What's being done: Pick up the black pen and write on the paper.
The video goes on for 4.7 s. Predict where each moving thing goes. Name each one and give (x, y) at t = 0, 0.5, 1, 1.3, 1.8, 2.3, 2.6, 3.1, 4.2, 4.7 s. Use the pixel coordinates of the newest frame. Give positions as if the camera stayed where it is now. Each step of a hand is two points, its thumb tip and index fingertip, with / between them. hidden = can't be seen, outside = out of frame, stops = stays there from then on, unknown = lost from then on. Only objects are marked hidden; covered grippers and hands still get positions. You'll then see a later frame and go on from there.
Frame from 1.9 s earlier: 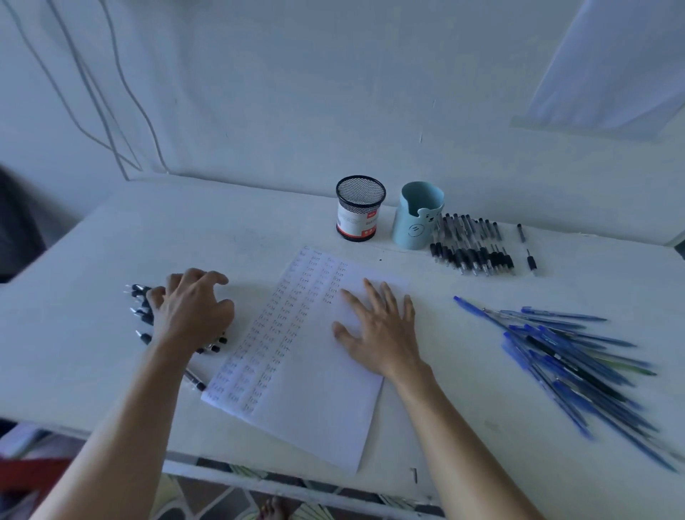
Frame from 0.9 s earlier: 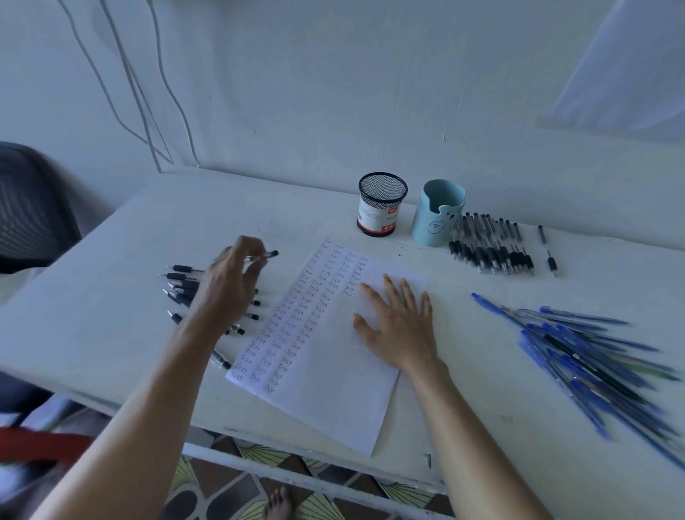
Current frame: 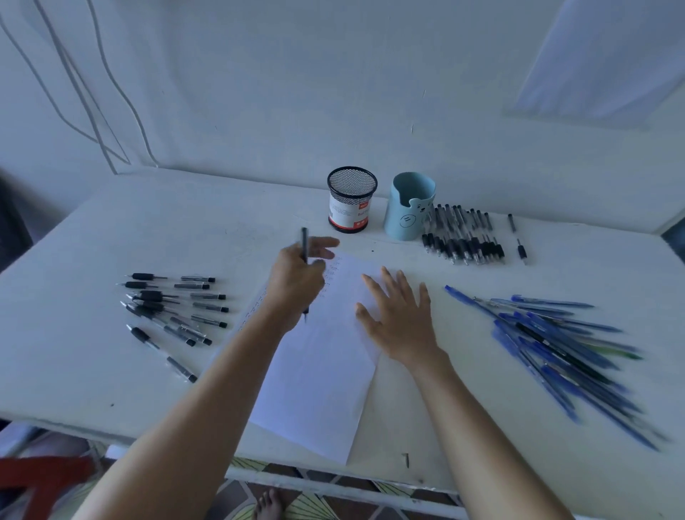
black gel pen with clear barrel: (305, 273) (286, 256) (289, 264) (291, 265) (294, 268) (297, 270) (299, 271) (302, 264) (336, 285) (336, 287)
left hand: (317, 264)/(337, 249) (321, 254)/(311, 256) (300, 286)/(292, 278) (301, 286)/(292, 277) (299, 287)/(295, 276) (305, 288)/(296, 280) (306, 287)/(297, 280) (304, 236)/(311, 252) (342, 274)/(334, 263) (311, 261)/(312, 245)
right hand: (361, 304)/(366, 273) (351, 312)/(362, 281) (350, 313)/(363, 280) (350, 313)/(363, 281) (351, 313)/(363, 280) (351, 313)/(363, 281) (351, 313)/(363, 280) (351, 312)/(363, 280) (355, 310)/(362, 279) (347, 280)/(352, 266)

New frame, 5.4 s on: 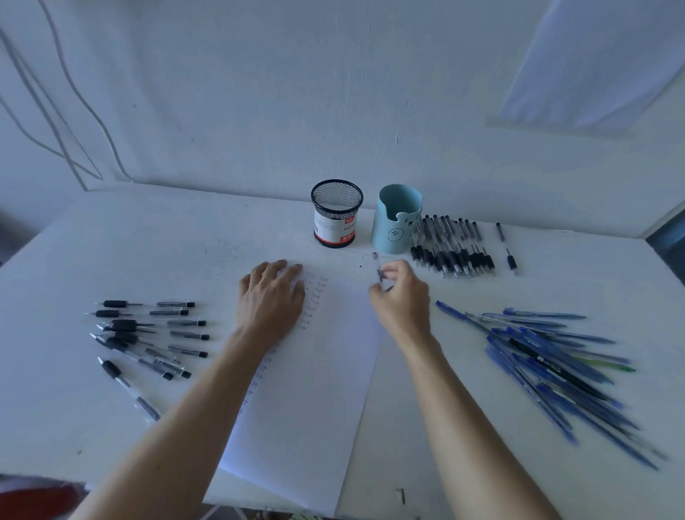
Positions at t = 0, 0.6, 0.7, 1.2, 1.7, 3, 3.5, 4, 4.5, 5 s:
black gel pen with clear barrel: (382, 282) (442, 237) (442, 238) hidden hidden hidden hidden hidden hidden hidden
black gel pen with clear barrel: (144, 303) (144, 303) (144, 303) (144, 303) (144, 303) (267, 300) (274, 292) (261, 296) (268, 297) (268, 299)
left hand: (298, 281)/(297, 263) (300, 283)/(297, 267) (301, 283)/(297, 267) (297, 281)/(295, 264) (205, 292)/(208, 277) (258, 246)/(288, 266) (301, 279)/(300, 293) (276, 312)/(262, 307) (274, 314)/(268, 306) (276, 313)/(268, 306)
right hand: (381, 286)/(384, 269) (446, 245)/(442, 231) (443, 244)/(442, 230) (386, 272)/(382, 260) (329, 331)/(332, 296) (332, 327)/(334, 295) stops

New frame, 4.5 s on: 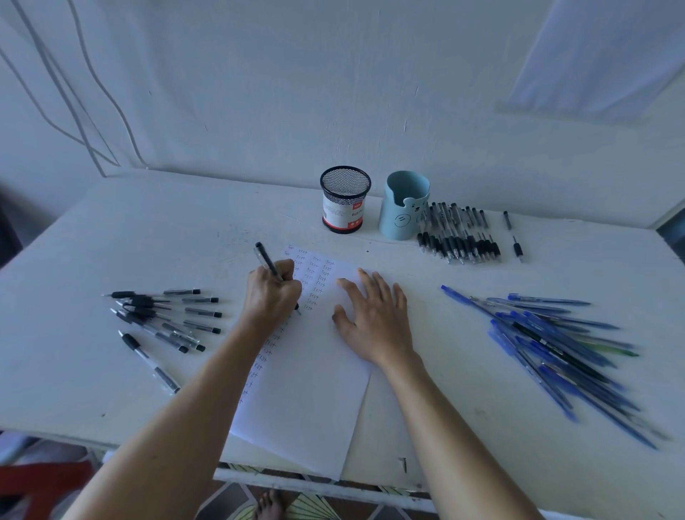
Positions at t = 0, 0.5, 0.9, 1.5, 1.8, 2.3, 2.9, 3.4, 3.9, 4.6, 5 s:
black gel pen with clear barrel: (278, 278) (278, 280) (282, 281) (284, 282) (257, 271) (286, 273) (332, 300) (341, 312) (368, 286) (482, 232) (479, 233)
left hand: (284, 294)/(278, 285) (285, 294)/(278, 285) (286, 294)/(279, 287) (287, 294)/(282, 286) (279, 260)/(276, 260) (281, 247)/(290, 273) (306, 263)/(310, 259) (308, 269)/(310, 254) (308, 268)/(310, 253) (323, 256)/(323, 245) (323, 256)/(324, 245)
right hand: (339, 306)/(342, 277) (340, 306)/(342, 279) (341, 307)/(342, 279) (341, 306)/(342, 279) (341, 308)/(342, 280) (348, 302)/(352, 277) (361, 300)/(348, 268) (333, 308)/(350, 289) (370, 295)/(372, 281) (482, 227)/(480, 223) (478, 229)/(477, 221)

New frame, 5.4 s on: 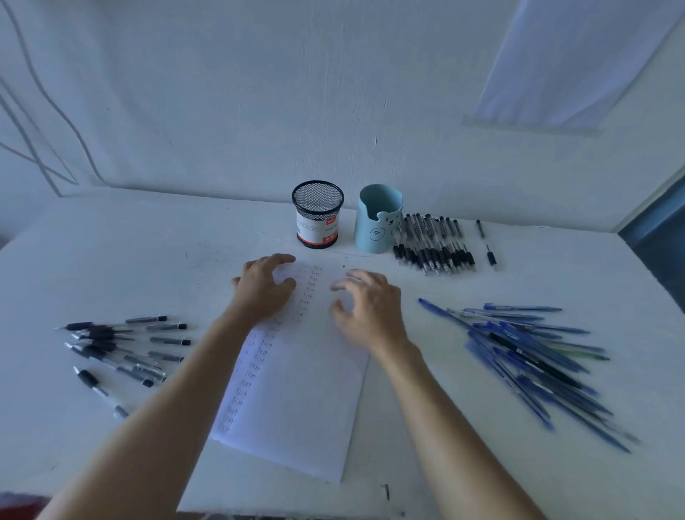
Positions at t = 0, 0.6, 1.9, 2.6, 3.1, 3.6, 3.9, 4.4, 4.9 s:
black gel pen with clear barrel: (135, 328) hidden (237, 302) (246, 298) (245, 299) (245, 300) (250, 300) stops
left hand: (287, 280)/(296, 260) (191, 308)/(195, 291) (236, 250)/(248, 261) (286, 297)/(273, 301) (260, 317)/(245, 313) (258, 318)/(249, 312) (257, 318)/(252, 312) (263, 319)/(253, 313) (265, 318)/(252, 314)
right hand: (335, 301)/(333, 288) (294, 341)/(303, 300) (314, 331)/(317, 293) (311, 335)/(319, 297) stops

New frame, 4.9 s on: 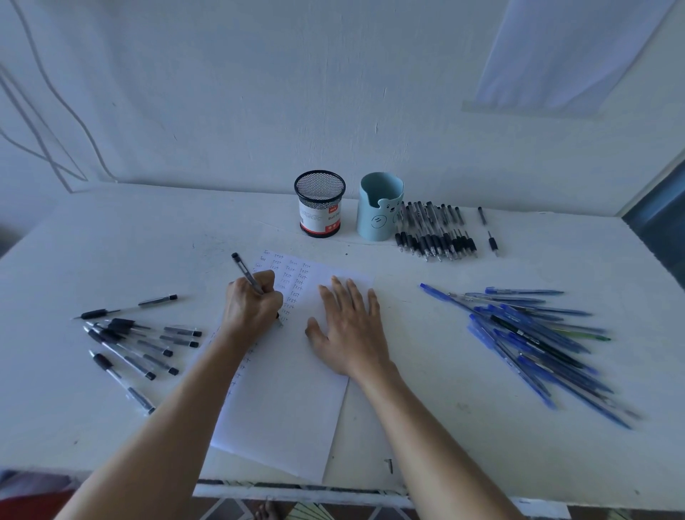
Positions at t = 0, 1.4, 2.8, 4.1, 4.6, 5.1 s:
black gel pen with clear barrel: (258, 288) (323, 299) (446, 232) hidden hidden hidden
black gel pen with clear barrel: (125, 308) (125, 308) (125, 308) (125, 308) (130, 305) (218, 277)
white sheet of paper with writing: (277, 361) (277, 361) (297, 340) (289, 342) (286, 344) (278, 350)
left hand: (270, 303)/(258, 299) (301, 268)/(299, 268) (308, 260)/(305, 256) (221, 270)/(232, 253) (163, 296)/(164, 287) (206, 220)/(230, 255)
right hand: (314, 319)/(323, 284) (345, 304)/(348, 282) (449, 226)/(439, 215) (317, 311)/(321, 280) (318, 315)/(321, 281) (317, 320)/(325, 287)

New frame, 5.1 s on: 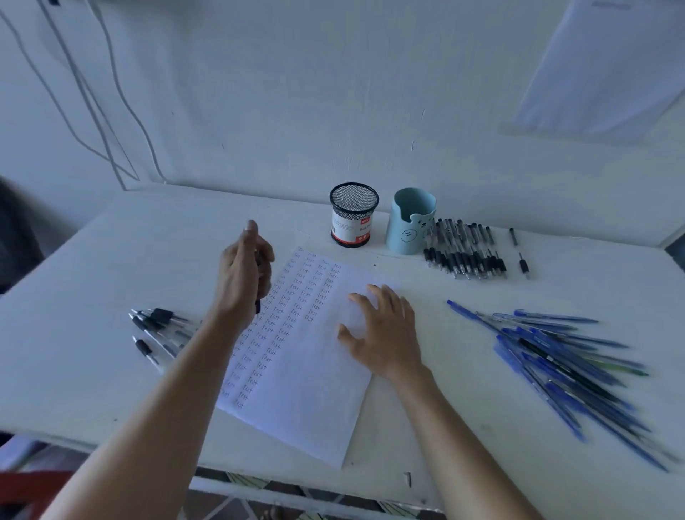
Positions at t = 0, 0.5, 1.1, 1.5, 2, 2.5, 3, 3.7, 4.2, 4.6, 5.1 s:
black gel pen with clear barrel: (257, 277) (283, 281) (287, 283) (279, 283) (263, 275) (285, 262) (285, 287) (289, 286) stops
left hand: (249, 224)/(268, 257) (288, 250)/(297, 235) (318, 282)/(308, 284) (296, 301)/(281, 298) (274, 248)/(289, 260) (256, 231)/(289, 266) (321, 290)/(307, 292) (296, 309)/(285, 299) (297, 308)/(288, 302) stops

